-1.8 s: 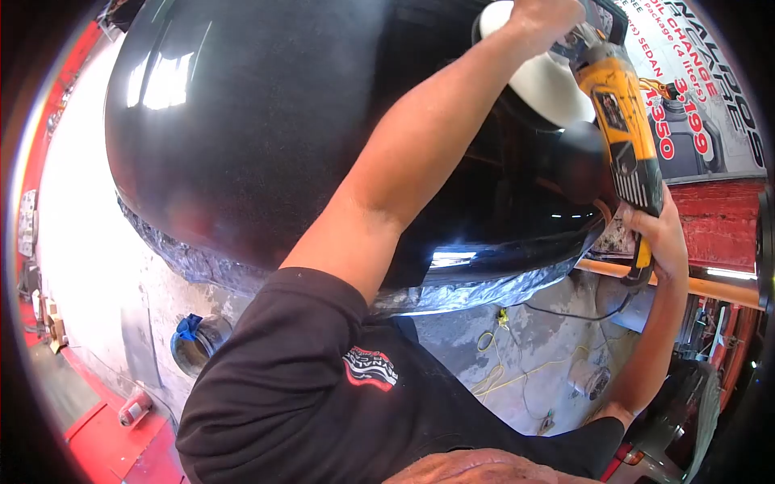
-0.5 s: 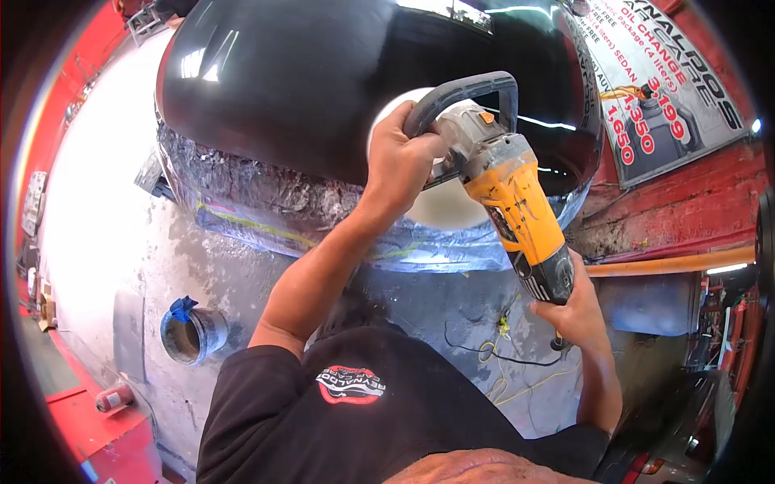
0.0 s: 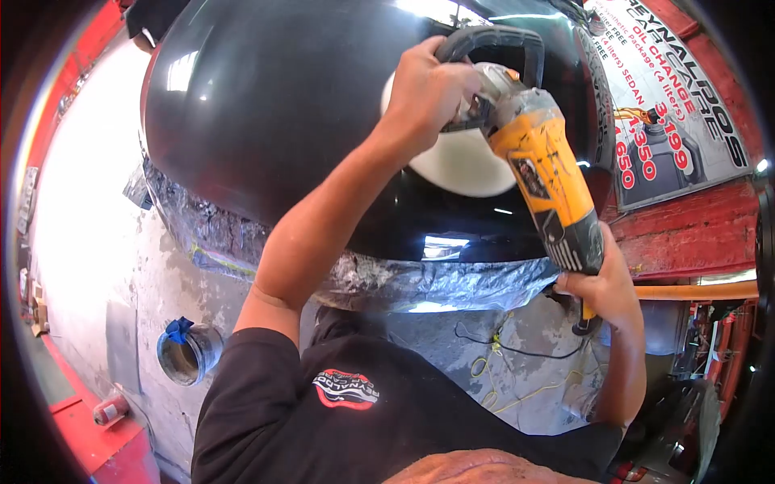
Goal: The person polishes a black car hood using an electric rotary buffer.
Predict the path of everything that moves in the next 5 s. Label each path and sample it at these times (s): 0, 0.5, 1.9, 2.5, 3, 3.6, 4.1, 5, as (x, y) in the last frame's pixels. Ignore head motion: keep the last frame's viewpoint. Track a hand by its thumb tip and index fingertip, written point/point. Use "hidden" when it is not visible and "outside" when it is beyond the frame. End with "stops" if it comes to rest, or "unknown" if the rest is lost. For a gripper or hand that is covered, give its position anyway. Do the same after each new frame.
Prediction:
yellow electric rotary buffer: (528, 138) (498, 29) (520, 182) (516, 41) (592, 207) (556, 260) (618, 190) (597, 283)
left hand: (474, 78)/(470, 71) outside (457, 110)/(449, 102) outside (568, 155)/(569, 145) (510, 234)/(508, 225) (603, 125)/(602, 122) (587, 267)/(590, 262)
right hand: (563, 281)/(574, 230) (548, 134)/(553, 110) (540, 312)/(557, 254) (550, 150)/(557, 128) (586, 304)/(595, 264) (562, 337)/(568, 286) (600, 276)/(607, 243) (586, 345)/(590, 301)

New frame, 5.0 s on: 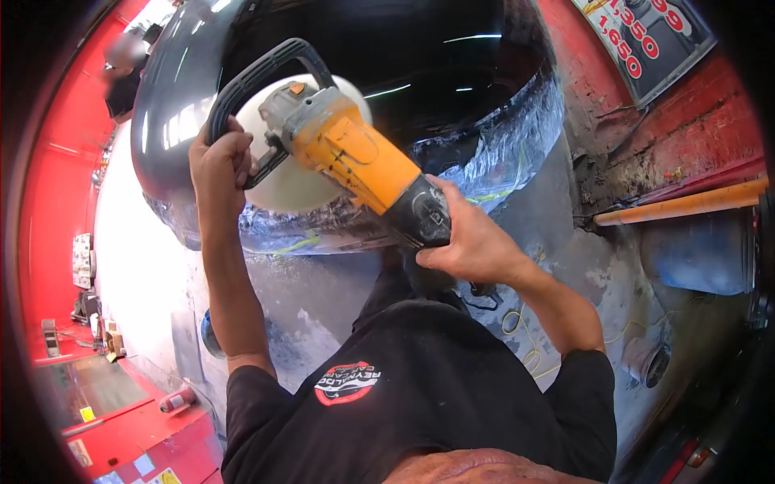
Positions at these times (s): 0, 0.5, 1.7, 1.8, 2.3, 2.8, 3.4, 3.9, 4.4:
yellow electric rotary buffer: (335, 140) (378, 8) (545, 147) (553, 135) (542, 6) (524, 5) (525, 114) outside outside
left hand: (244, 135)/(240, 130) outside (497, 106)/(493, 95) (507, 91)/(502, 81) outside outside (459, 97)/(451, 89) outside outside
right hand: (425, 252)/(431, 180) (425, 107)/(443, 61) (565, 262)/(579, 206) (573, 251)/(586, 197) (587, 103)/(584, 75) (576, 99)/(572, 70) (589, 220)/(590, 155) (577, 80)/(563, 43) (574, 65)/(550, 32)

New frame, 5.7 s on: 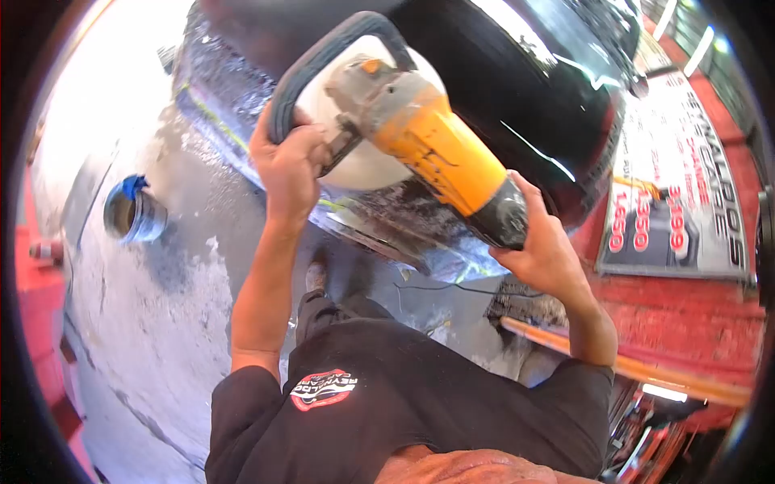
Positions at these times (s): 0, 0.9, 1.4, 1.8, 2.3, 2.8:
yellow electric rotary buffer: (412, 127) (481, 276) (283, 180) (309, 218) (461, 277) (460, 255)
left hand: (319, 125)/(309, 123) (445, 248)/(446, 240) (219, 143)/(213, 137) (260, 179)/(255, 175) (490, 249)/(495, 239) (475, 209)/(488, 194)
right hand: (500, 251)/(518, 177) (459, 357)/(497, 326) (293, 281)/(339, 240) (286, 283)/(329, 260) (376, 320)/(417, 315) (380, 319)/(427, 310)

